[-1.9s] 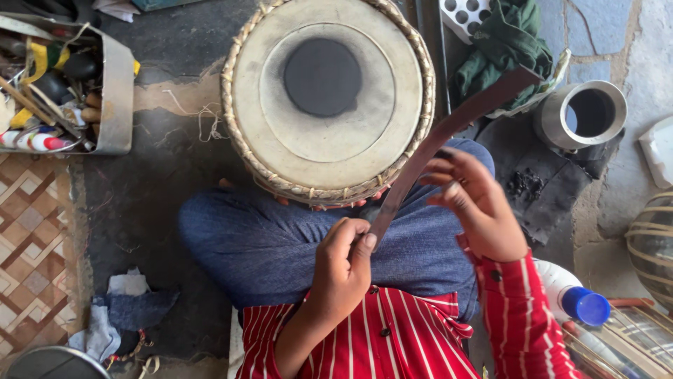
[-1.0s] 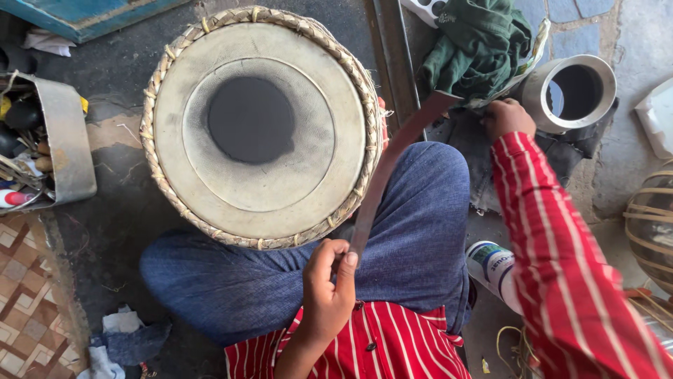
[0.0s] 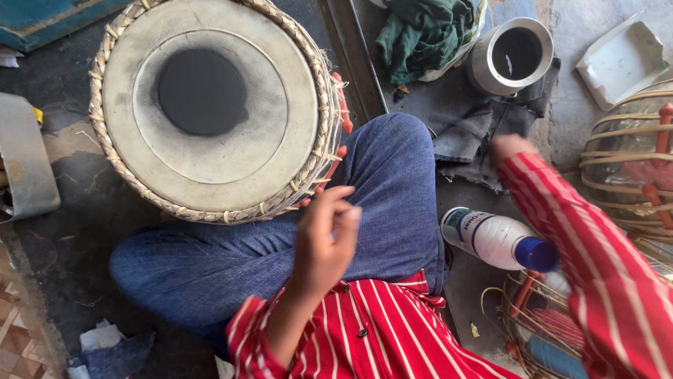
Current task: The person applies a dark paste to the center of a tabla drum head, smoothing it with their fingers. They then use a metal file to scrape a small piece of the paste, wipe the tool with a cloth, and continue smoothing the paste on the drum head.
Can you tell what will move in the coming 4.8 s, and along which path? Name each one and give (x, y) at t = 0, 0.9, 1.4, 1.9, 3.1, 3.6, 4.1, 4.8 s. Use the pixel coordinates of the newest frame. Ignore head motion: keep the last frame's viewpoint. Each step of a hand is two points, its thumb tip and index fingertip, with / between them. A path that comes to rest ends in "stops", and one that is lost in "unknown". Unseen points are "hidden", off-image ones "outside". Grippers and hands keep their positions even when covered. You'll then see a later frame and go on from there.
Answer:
left hand: (355, 210)/(349, 192) (383, 250)/(377, 233) (348, 282)/(349, 260) (343, 290)/(340, 275) (252, 258)/(248, 257) (323, 288)/(317, 272) (319, 293)/(318, 274) (320, 287)/(322, 273)
right hand: (485, 146)/(494, 142) (398, 227)/(400, 189) (369, 257)/(369, 164) (361, 260)/(380, 152) (353, 278)/(367, 139) (345, 276)/(355, 147) (343, 283)/(357, 152) (343, 280)/(358, 163)

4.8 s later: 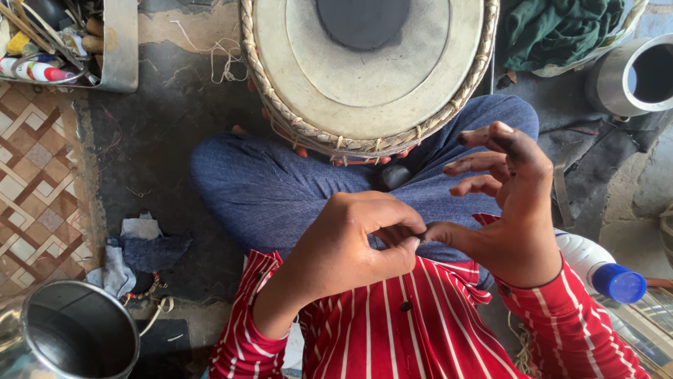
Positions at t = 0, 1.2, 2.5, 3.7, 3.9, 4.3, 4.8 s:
tabla drum: (367, 47) (367, 15) (376, 41) (312, 1) stops
left hand: (414, 245)/(418, 232) outside outside outside outside outside (390, 64)/(403, 16)
right hand: (425, 247)/(503, 131) (361, 198)/(369, 119) (345, 184)/(380, 99) (360, 117)/(392, 39) (360, 115)/(392, 38) (360, 114)/(393, 39) (408, 69)/(406, 58)

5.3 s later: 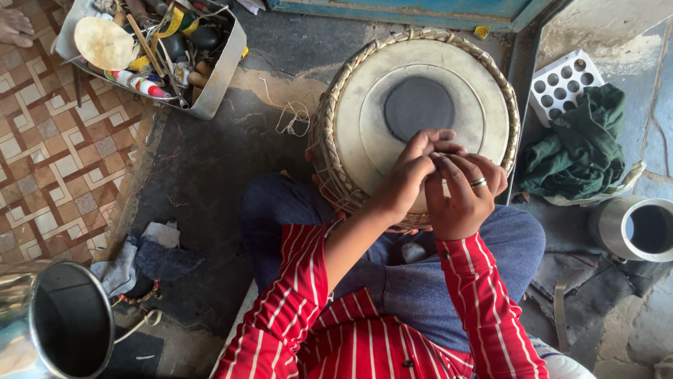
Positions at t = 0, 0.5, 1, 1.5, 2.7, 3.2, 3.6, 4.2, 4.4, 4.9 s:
left hand: (429, 163)/(449, 136) (435, 173)/(453, 145) (441, 179)/(455, 160) (423, 186)/(439, 162) (438, 207)/(450, 194) (455, 245)/(460, 225) (433, 288)/(469, 193) (469, 286)/(472, 239) (458, 265)/(455, 227) (353, 103)/(348, 66)
right hand: (431, 169)/(435, 158) (429, 184)/(436, 179) (445, 183)/(455, 186) (428, 187)/(431, 179) (452, 208)/(468, 214) (470, 239)/(473, 223) (497, 259)/(496, 254) (480, 254)/(489, 247) (485, 239)/(482, 234) (452, 195)/(457, 200)

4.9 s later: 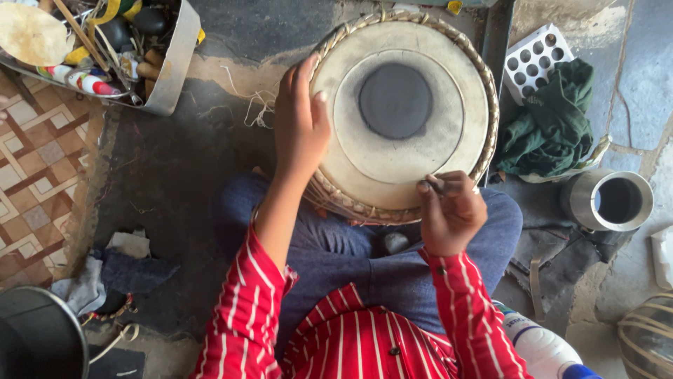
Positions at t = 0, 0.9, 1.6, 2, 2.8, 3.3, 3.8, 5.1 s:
left hand: (323, 92)/(315, 51) (447, 212)/(454, 186) (435, 245)/(442, 231) (417, 236)/(415, 233) (408, 240)/(422, 226) (410, 246)/(415, 232) (403, 245)/(410, 232) (342, 87)/(326, 77)
right hand: (431, 183)/(436, 188) (452, 200)/(463, 198) (430, 232)/(463, 217) (407, 237)/(436, 233) (423, 235)/(448, 229) (411, 237)/(449, 231) (407, 240)/(439, 231) (374, 172)/(404, 107)

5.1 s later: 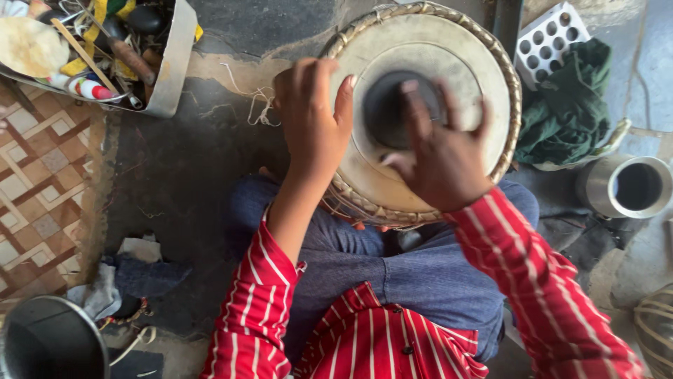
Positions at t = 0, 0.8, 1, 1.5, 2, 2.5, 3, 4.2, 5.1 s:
tabla drum: (416, 112) (412, 114) (411, 112) (416, 122) (420, 127) (421, 124) (417, 122) (414, 121) (393, 137)
left hand: (349, 82)/(332, 71) (327, 90)/(309, 60) (327, 91)/(309, 61) (332, 101)/(316, 69) (331, 114)/(315, 78) (335, 115)/(320, 77) (335, 110)/(318, 74) (341, 110)/(316, 76) (423, 194)/(390, 137)
right hand: (384, 168)/(415, 100) (372, 153)/(413, 87) (354, 207)/(388, 133) (364, 203)/(413, 135) (367, 211)/(428, 143) (387, 215)/(411, 136) (369, 252)/(374, 161) (507, 95)/(526, 84) (475, 136)/(482, 75)

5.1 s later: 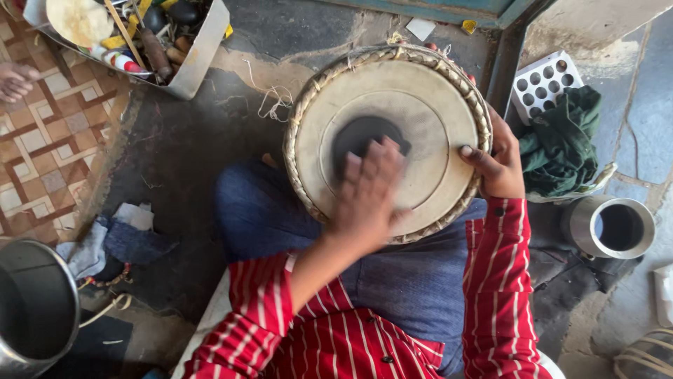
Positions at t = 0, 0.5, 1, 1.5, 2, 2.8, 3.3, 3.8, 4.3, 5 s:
tabla drum: (388, 144) (398, 145) (402, 144) (402, 145) (395, 141) (398, 139) (411, 136) (404, 142) (401, 144) (427, 129)
left hand: (410, 204)/(386, 145) (430, 221)/(421, 156) (418, 148)/(404, 85) (471, 78)/(483, 7) (443, 211)/(456, 158) (460, 301)/(478, 247) (428, 173)/(433, 123) (422, 224)/(400, 160) (409, 175)/(380, 117) (442, 147)/(427, 89)
right hand: (462, 152)/(476, 99) (478, 155)/(490, 102) (480, 157)/(490, 102) (477, 157)/(486, 101) (468, 154)/(481, 101) (478, 153)/(486, 102) (490, 154)/(501, 102) (482, 161)/(494, 112) (479, 162)/(491, 112) (511, 153)/(524, 106)

